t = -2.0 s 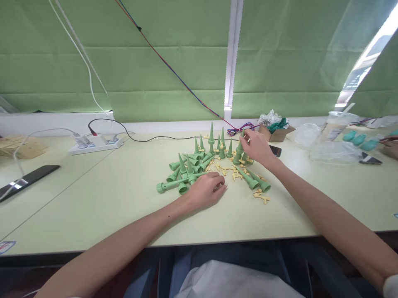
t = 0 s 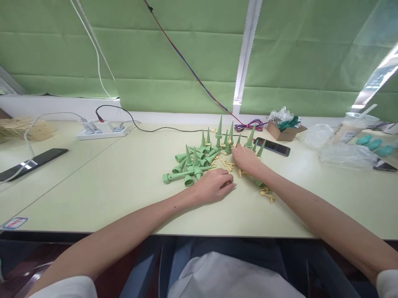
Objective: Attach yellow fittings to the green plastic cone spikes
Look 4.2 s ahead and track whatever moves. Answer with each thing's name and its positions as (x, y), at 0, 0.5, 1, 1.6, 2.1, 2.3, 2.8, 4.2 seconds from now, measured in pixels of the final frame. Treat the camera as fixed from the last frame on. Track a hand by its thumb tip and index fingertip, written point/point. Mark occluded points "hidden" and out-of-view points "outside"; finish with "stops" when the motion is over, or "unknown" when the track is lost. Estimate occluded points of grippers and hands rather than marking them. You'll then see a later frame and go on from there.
green cone spike: (254, 177) (254, 177) (254, 177) (254, 177) (254, 177) (254, 177) (254, 177) (243, 178)
bunch of yellow fittings: (267, 194) (267, 194) (267, 194) (267, 194) (267, 194) (267, 194) (267, 194) (254, 189)
right hand: (240, 154)/(235, 156) (239, 154)/(236, 157) (230, 156)/(227, 157) (227, 161)/(233, 162) (225, 163)/(230, 163) (225, 163)/(225, 161) (252, 160)/(255, 165) (238, 168)/(247, 170)

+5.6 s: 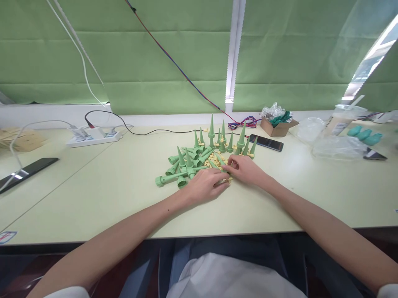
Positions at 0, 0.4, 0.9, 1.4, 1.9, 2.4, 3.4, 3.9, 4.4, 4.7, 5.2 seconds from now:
green cone spike: hidden (222, 164) (225, 155) (227, 155) (226, 156) (225, 157) (221, 162) (217, 161) (218, 166) stops
small yellow fitting: hidden hidden hidden hidden hidden hidden (225, 168) (225, 160) (229, 157) (228, 157) (223, 162)
left hand: (228, 183)/(225, 186) (229, 185)/(225, 190) (231, 188)/(231, 189) (224, 180)/(224, 182) (213, 176)/(214, 183) (215, 171)/(214, 178) (222, 169)/(221, 166) (222, 166)/(220, 165) (222, 170)/(215, 173) (222, 168)/(214, 171) (221, 166)/(218, 171)
right hand: (222, 166)/(230, 169) (222, 166)/(228, 170) (226, 162)/(230, 165) (227, 160)/(230, 162) (226, 160)/(229, 162) (225, 161)/(228, 164) (224, 160)/(231, 172) (226, 158)/(232, 167) (231, 155)/(232, 159) (230, 158)/(228, 157) (226, 170)/(222, 163)

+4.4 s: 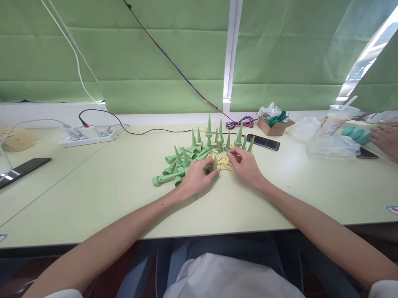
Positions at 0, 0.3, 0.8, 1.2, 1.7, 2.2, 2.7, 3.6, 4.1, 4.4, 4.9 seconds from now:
green cone spike: (215, 166) (214, 164) (215, 164) (215, 164) (216, 165) (216, 165) (216, 172) (216, 174) (216, 173) (215, 171) (216, 164)
small yellow fitting: (226, 156) (225, 156) (220, 162) (219, 162) (220, 163) (221, 162) (223, 158) (221, 163) (220, 163) (221, 161) (226, 159)
left hand: (219, 170)/(212, 173) (219, 168)/(211, 170) (218, 166)/(215, 170) (216, 166)/(213, 171) (218, 167)/(215, 172) (219, 166)/(217, 166) (217, 161)/(211, 173) (217, 165)/(213, 176) (217, 164)/(215, 173) (215, 162)/(215, 168) (218, 168)/(215, 168)
right hand: (228, 154)/(229, 159) (227, 158)/(225, 156) (223, 169)/(219, 162) (222, 169)/(219, 163) (224, 167)/(219, 165) (224, 161)/(220, 161) (225, 157)/(226, 162) (223, 161)/(225, 161) (222, 163)/(225, 168) (223, 160)/(227, 168) (227, 156)/(231, 164)

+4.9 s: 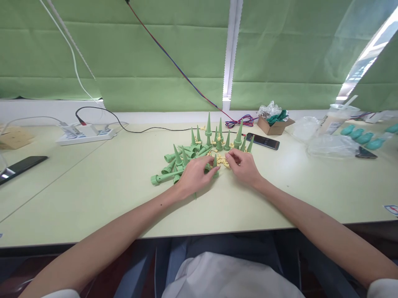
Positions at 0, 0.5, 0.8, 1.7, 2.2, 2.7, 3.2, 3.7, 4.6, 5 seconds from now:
green cone spike: (215, 163) (215, 161) (213, 159) (214, 159) (216, 160) (218, 166) (221, 160) (224, 165) (222, 164) (221, 160)
small yellow fitting: (225, 158) (224, 158) (221, 159) (221, 160) (221, 163) (224, 164) (226, 165) (226, 161) (225, 167) (226, 166)
left hand: (218, 167)/(214, 167) (218, 165)/(212, 171) (216, 161)/(211, 167) (218, 163)/(211, 168) (219, 164)/(214, 167) (220, 171)/(225, 168) (218, 167)/(220, 158) (221, 162)/(215, 173) stops

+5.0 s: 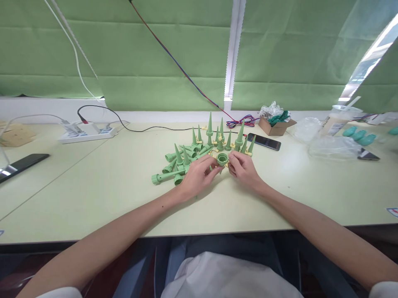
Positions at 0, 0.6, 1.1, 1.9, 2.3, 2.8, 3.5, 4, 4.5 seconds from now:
left hand: (222, 167)/(217, 172) (217, 154)/(218, 176) (225, 166)/(216, 175) (221, 170)/(217, 173) (218, 167)/(224, 162) (220, 160)/(215, 174) (224, 169)/(215, 171) (221, 168)/(217, 163) (219, 160)/(217, 167)

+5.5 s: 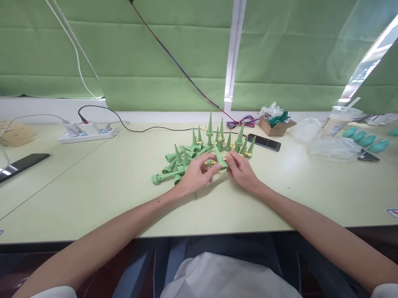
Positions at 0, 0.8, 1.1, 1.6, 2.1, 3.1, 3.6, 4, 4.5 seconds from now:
green cone spike: (220, 159) (221, 161) (219, 161) (218, 160) (220, 163) (220, 168) (220, 169) (220, 167) (221, 164)
small yellow fitting: (225, 158) (224, 161) (223, 161) (223, 160) (224, 163) (223, 161) (223, 164) (224, 168) (226, 168)
left hand: (223, 165)/(218, 164) (220, 170)/(219, 162) (220, 170)/(219, 162) (219, 169)/(219, 157) (218, 169)/(223, 163) (220, 159)/(213, 171) (221, 164)/(213, 169) (223, 170)/(215, 166) (223, 169)/(218, 164)
right hand: (226, 156)/(230, 166) (225, 155)/(233, 171) (223, 155)/(232, 172) (224, 155)/(230, 169) (223, 157)/(231, 170) (225, 157)/(228, 167) (226, 156)/(231, 170) (225, 157)/(231, 174) (225, 157)/(233, 174)

